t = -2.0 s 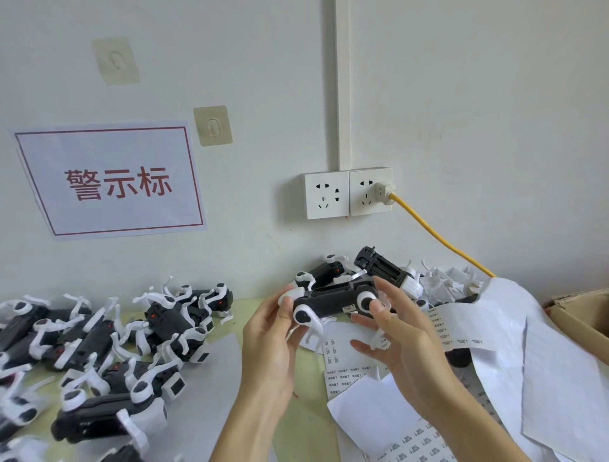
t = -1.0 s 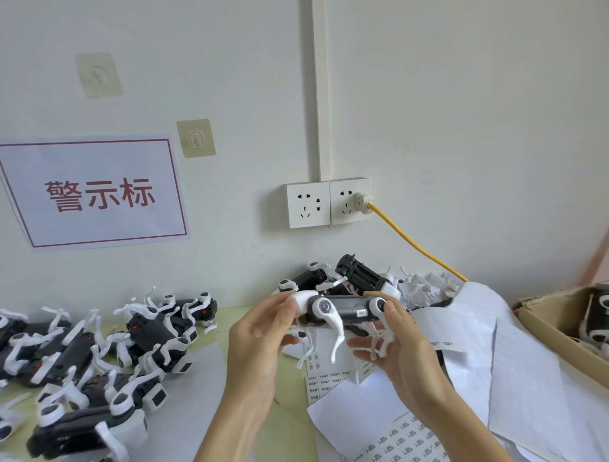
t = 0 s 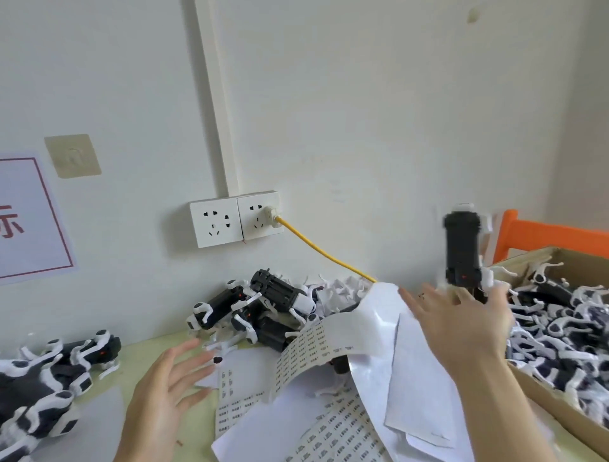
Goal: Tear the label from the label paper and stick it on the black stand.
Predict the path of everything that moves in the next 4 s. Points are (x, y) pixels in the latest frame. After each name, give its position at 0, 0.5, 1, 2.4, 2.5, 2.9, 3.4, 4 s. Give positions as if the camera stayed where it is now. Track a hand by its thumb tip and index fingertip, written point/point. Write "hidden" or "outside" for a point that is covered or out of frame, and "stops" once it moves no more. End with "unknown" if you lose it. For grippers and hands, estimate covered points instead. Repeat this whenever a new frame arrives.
black and white robot dog body (stand): (90, 351) (90, 351) (98, 355) (149, 395) (146, 396) (133, 402) stops
white label sheet with printed stickers: (325, 341) (325, 341) (325, 341) (300, 373) (293, 376) (251, 366) (200, 319) (178, 338)
left hand: (175, 348)/(204, 342) (158, 343)/(149, 327) (109, 347)/(110, 336) (221, 363)/(187, 362) (219, 357)/(191, 354) (285, 381)/(283, 342) (210, 337)/(211, 342) (201, 336)/(213, 342)
right hand: (484, 275)/(441, 264) (360, 308)/(342, 297) (316, 321)/(303, 306) (328, 338)/(342, 306) (323, 343)/(331, 313) (293, 311)/(296, 295) (300, 297)/(279, 315) (240, 344)/(237, 350)

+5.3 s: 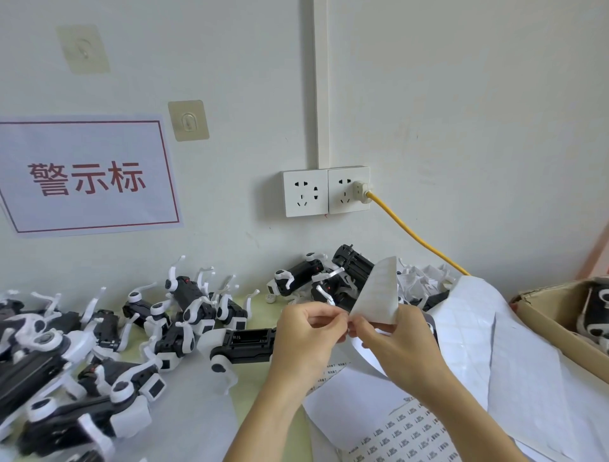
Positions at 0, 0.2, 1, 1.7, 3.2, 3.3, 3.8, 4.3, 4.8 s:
white label sheet with printed stickers: (378, 297) (381, 295) (391, 286) (386, 294) (376, 286) (377, 287) (356, 323) (355, 339) (355, 339)
small white printed label: hidden hidden hidden hidden (288, 292) (292, 289) (290, 294) (303, 293) (328, 298)
left hand: (344, 314)/(360, 315) (349, 314)/(359, 319) (355, 305)/(357, 305) (345, 312)/(353, 316) (284, 294)/(287, 293) (293, 291)/(294, 290) (285, 297)/(293, 299) (300, 293)/(305, 299) (320, 303)/(331, 308)
right hand: (354, 318)/(341, 321) (357, 319)/(344, 322) (361, 304)/(352, 306) (356, 309)/(359, 328) (354, 312)/(337, 305) (354, 309)/(339, 300) (381, 319)/(382, 319) (386, 297)/(372, 286) (341, 324)/(314, 297)

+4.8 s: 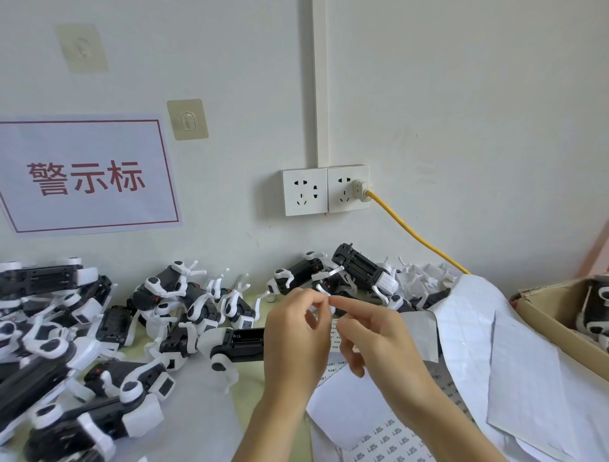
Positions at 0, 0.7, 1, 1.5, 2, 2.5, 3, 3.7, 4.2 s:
black and white robot dog body (stand): (244, 344) (244, 344) (251, 342) (272, 307) (324, 314) (339, 319) stops
small white printed label: (327, 296) (360, 302) (358, 304) (352, 305) (345, 308) (348, 316) (346, 317) hidden hidden
left hand: (320, 302)/(331, 307) (293, 301)/(307, 273) (257, 356)/(270, 319) (291, 316)/(269, 291) (341, 308)/(330, 270) (355, 327)/(350, 270) (353, 326)/(351, 275) (348, 322)/(355, 278) (346, 323)/(358, 280)
right hand: (341, 322)/(314, 295) (365, 305)/(356, 306) (363, 306)/(354, 307) (356, 312)/(353, 320) (343, 304)/(346, 318) (351, 311)/(354, 325) (352, 313)/(351, 327) (351, 311)/(347, 323) (351, 312)/(343, 316)

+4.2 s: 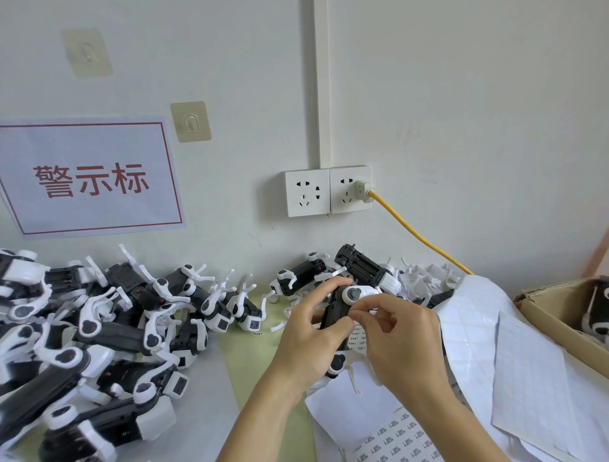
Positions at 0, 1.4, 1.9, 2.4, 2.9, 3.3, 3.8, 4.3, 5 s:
black and white robot dog body (stand): (338, 321) (327, 321) (326, 322) (324, 318) (340, 326) (336, 326) (342, 317) (341, 317) (344, 287)
small white printed label: hidden hidden hidden hidden hidden hidden (351, 310) (352, 309) (364, 285)
left hand: (349, 324)/(360, 281) (335, 301)/(338, 281) (327, 292)/(340, 277) (334, 295)/(333, 273) (355, 312)/(354, 278) (349, 321)/(352, 278) (350, 312)/(356, 304) (350, 314)/(356, 306) (304, 277)/(319, 296)
right hand: (354, 313)/(346, 317) (348, 305)/(341, 305) (348, 324)/(320, 300) (375, 305)/(351, 297) (360, 289)/(346, 268) (356, 291)/(347, 273) (369, 285)/(357, 269) (368, 285)/(354, 272) (396, 275)/(394, 266)

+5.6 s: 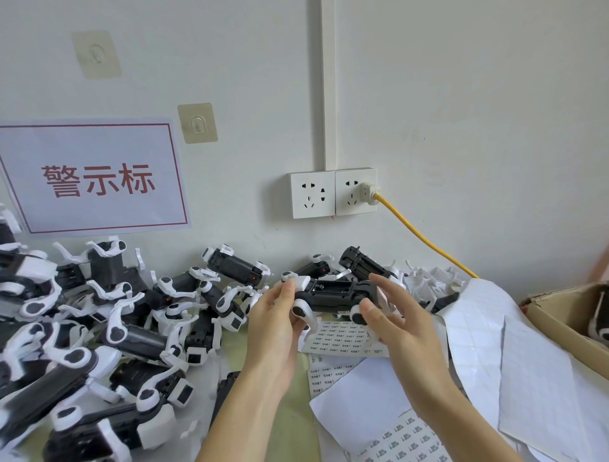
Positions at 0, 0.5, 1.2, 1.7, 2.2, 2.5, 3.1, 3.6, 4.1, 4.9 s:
black and white robot dog body (stand): (333, 295) (320, 312) (336, 292) (349, 295) (345, 315) (392, 303) hidden hidden hidden hidden
black and white robot dog body (stand): (235, 268) (235, 268) (235, 268) (235, 268) (235, 268) (235, 268) (235, 268) (230, 268) (217, 278) (361, 320)
small white printed label: hidden hidden hidden (367, 300) (395, 300) (410, 300) hidden hidden hidden hidden
left hand: (290, 283)/(304, 285) (289, 285)/(294, 278) (293, 274)/(301, 267) (303, 275)/(307, 270) (314, 286)/(326, 306) (282, 287)/(301, 292) (309, 305)/(315, 296) (238, 288)/(238, 254) (235, 284)/(223, 270) (356, 332)/(346, 306)
right hand: (360, 302)/(368, 272) (331, 356)/(341, 300) (360, 296)/(362, 276) (394, 287)/(367, 290) (346, 311)/(348, 307) (413, 293)/(400, 313) (455, 310)/(435, 294) (444, 314)/(421, 297) (444, 313)/(421, 298) (438, 313)/(419, 299)

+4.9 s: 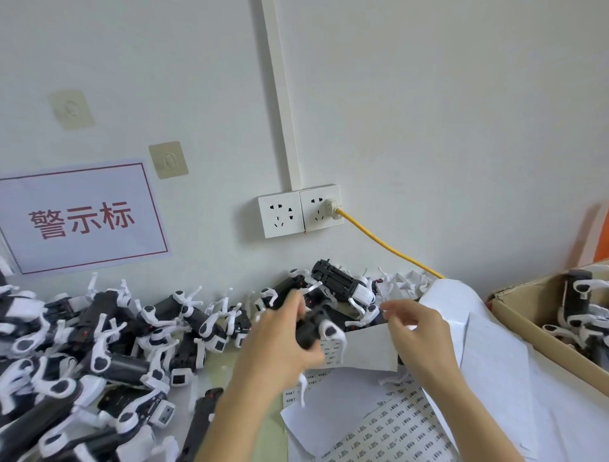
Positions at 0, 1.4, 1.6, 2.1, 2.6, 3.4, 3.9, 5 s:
black and white robot dog body (stand): (306, 331) (225, 359) stops
white label sheet with printed stickers: (350, 349) (356, 306) (337, 315) (315, 288) (352, 320) (356, 328) (358, 319) (356, 321)
left hand: (316, 341)/(305, 318) (315, 297)/(321, 324) (303, 307)/(308, 306) (287, 299)/(289, 296) (316, 313)/(320, 313) (322, 313)/(324, 310) (325, 316)/(332, 318) (320, 327)/(330, 332)
right hand: (395, 316)/(376, 305) (360, 300)/(361, 279) (339, 316)/(338, 293) (333, 305)/(337, 289) (320, 326)/(331, 327) (329, 317)/(336, 323) (331, 322)/(330, 325) (333, 333)/(330, 333)

